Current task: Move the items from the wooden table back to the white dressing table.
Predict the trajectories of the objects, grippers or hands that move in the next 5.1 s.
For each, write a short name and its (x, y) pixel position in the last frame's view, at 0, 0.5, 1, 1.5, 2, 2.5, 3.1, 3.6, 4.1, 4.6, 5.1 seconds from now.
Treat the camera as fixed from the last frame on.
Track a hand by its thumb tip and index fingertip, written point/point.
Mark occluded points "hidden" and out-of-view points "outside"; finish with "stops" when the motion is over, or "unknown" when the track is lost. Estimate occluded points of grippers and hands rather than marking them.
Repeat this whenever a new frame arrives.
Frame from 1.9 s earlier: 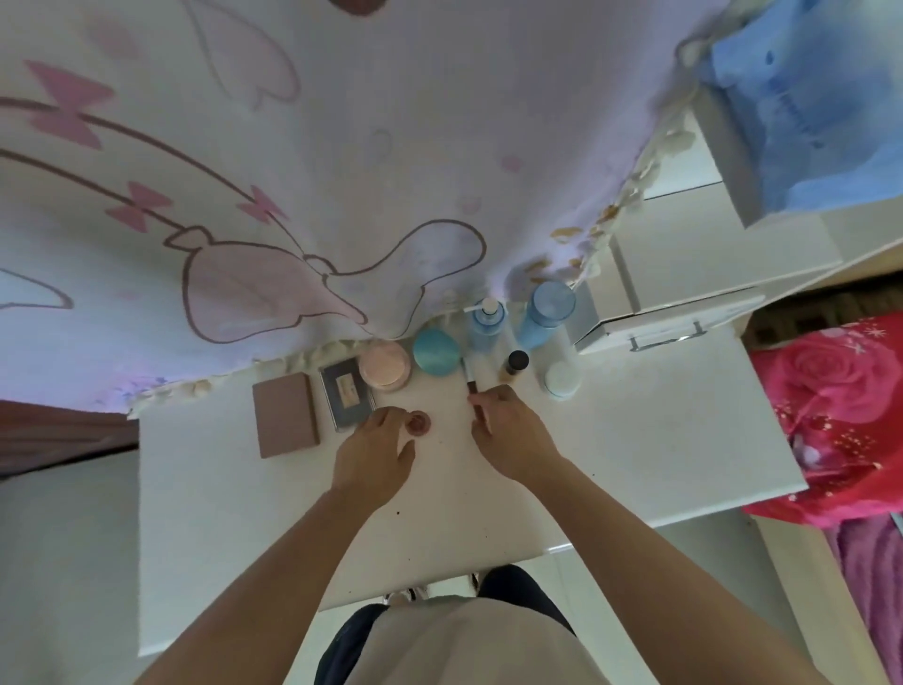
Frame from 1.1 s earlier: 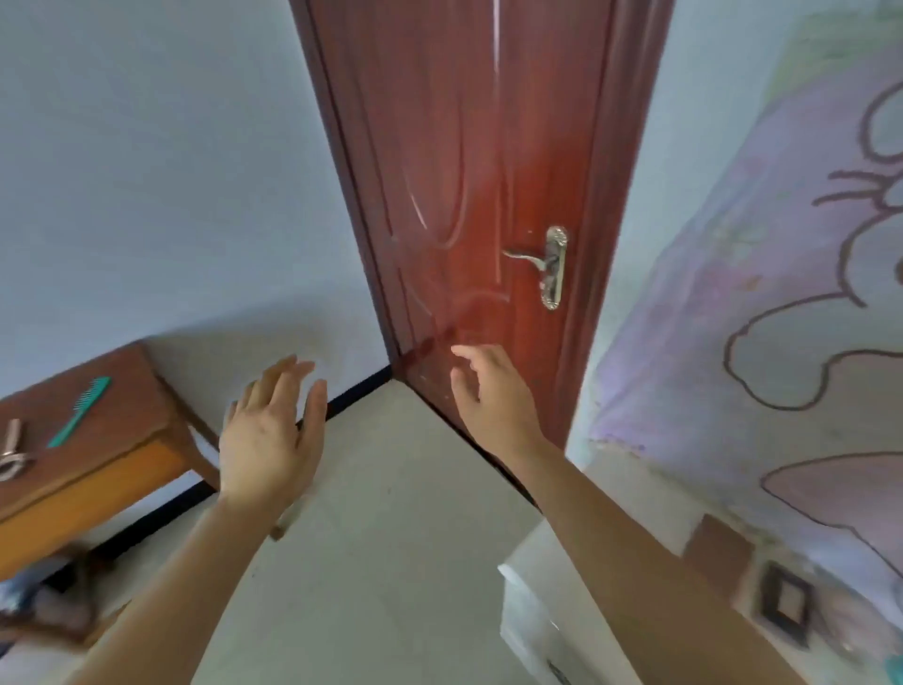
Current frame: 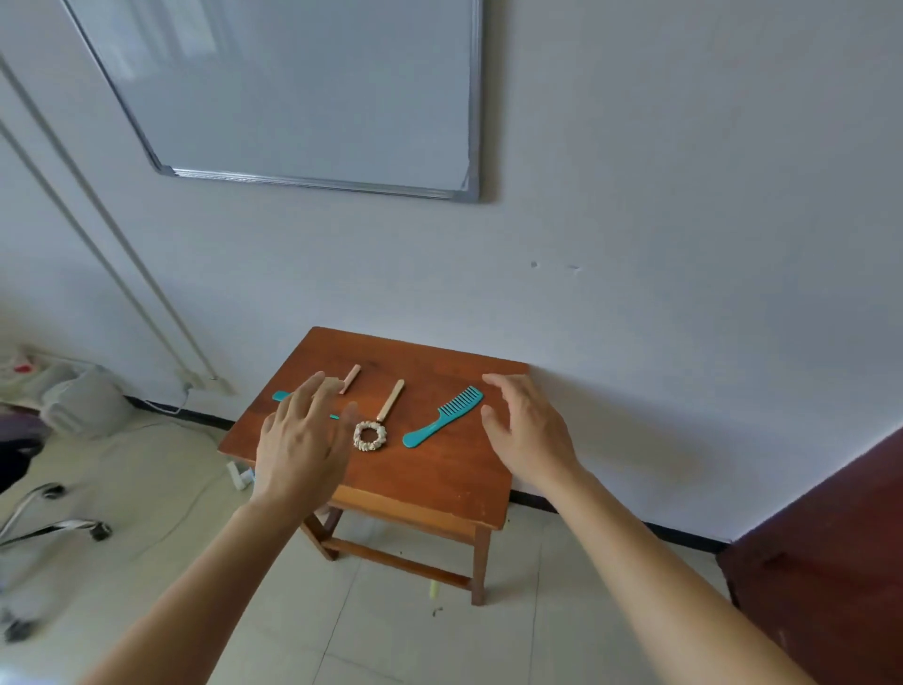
pink cosmetic tube: (350, 377) (350, 377) (350, 377) (368, 353) (414, 238) (586, 330) hidden hidden hidden hidden hidden
gold cosmetic tube: (391, 400) (391, 400) (391, 400) (421, 368) (502, 264) (665, 477) hidden hidden hidden hidden hidden
left hand: (351, 408)/(340, 389) (325, 372)/(317, 346) (349, 389)/(358, 374) (358, 365)/(370, 354) (408, 258)/(417, 236) (562, 356)/(592, 336) unknown
right hand: (482, 405)/(483, 375) (388, 355)/(392, 330) (370, 391)/(383, 377) (408, 376)/(413, 365) (487, 280)/(492, 258) (624, 498)/(652, 459) unknown

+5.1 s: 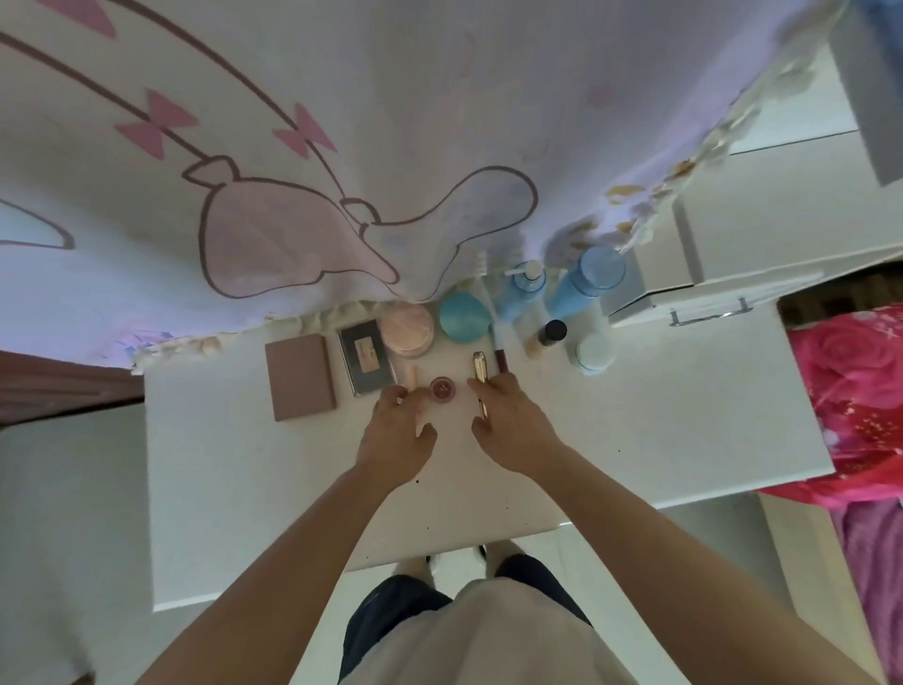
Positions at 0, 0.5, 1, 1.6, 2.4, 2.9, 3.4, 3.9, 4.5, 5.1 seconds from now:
left hand: (428, 426)/(425, 388) (273, 361)/(242, 319) outside unknown
right hand: (480, 420)/(472, 380) (447, 342)/(438, 305) outside unknown

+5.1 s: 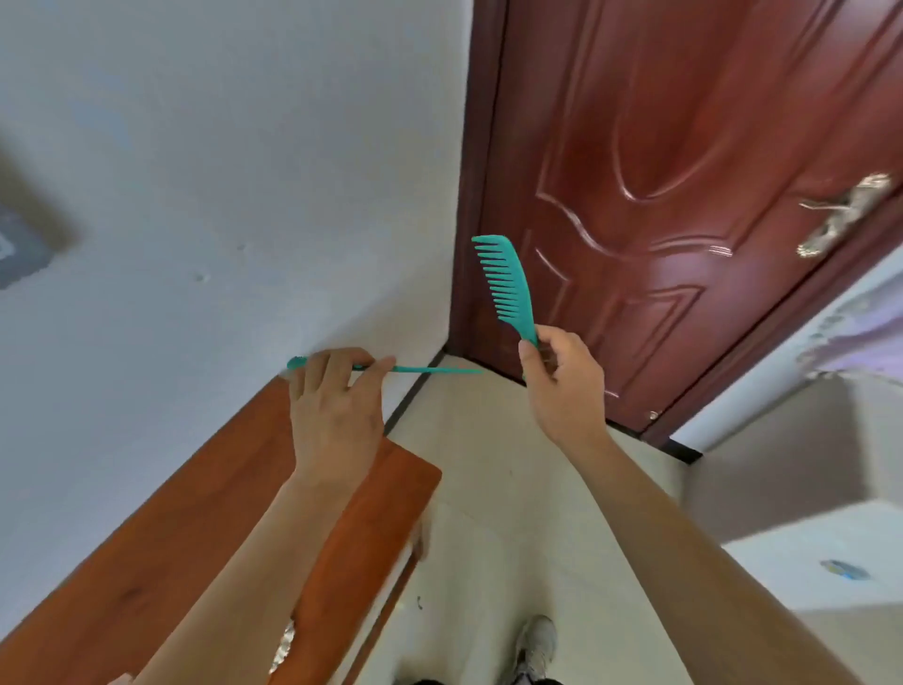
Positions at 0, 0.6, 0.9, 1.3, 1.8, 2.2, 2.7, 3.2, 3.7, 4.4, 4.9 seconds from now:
teal rat-tail comb: (388, 369) outside outside outside outside outside outside outside outside stops
teal wide-tooth comb: (518, 311) outside outside outside outside outside outside outside outside stops
left hand: (362, 381)/(380, 357) outside outside outside outside outside outside outside outside outside unknown
right hand: (527, 344)/(527, 329) outside outside outside outside outside outside outside outside outside outside

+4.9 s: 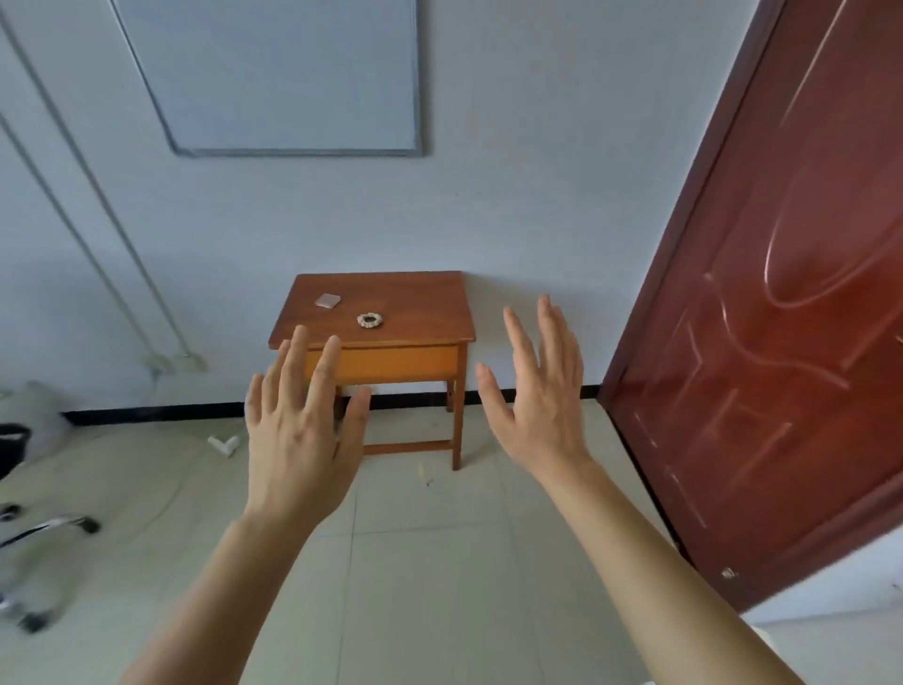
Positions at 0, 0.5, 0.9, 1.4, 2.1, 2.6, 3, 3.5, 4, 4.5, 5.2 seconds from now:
small clear plastic box: (327, 301) (327, 301) (327, 301) (327, 301) (336, 295) (388, 232) (450, 255) (561, 396) (760, 535) outside outside
cream scrunchie: (370, 319) (370, 319) (370, 319) (370, 319) (373, 314) (421, 259) (480, 292) (600, 508) outside outside outside
left hand: (358, 394)/(332, 345) (350, 239)/(334, 215) (334, 221)/(325, 204) (326, 239)/(325, 230) (335, 299)/(342, 299) (388, 238)/(394, 234) (453, 263)/(462, 256) (560, 407)/(577, 405) (749, 539)/(778, 549) outside outside
right hand: (484, 364)/(513, 310) (408, 243)/(421, 221) (376, 227)/(385, 208) (360, 245)/(373, 230) (375, 314)/(376, 310) (418, 260)/(422, 256) (473, 294)/(478, 290) (578, 510)/(586, 511) outside outside outside

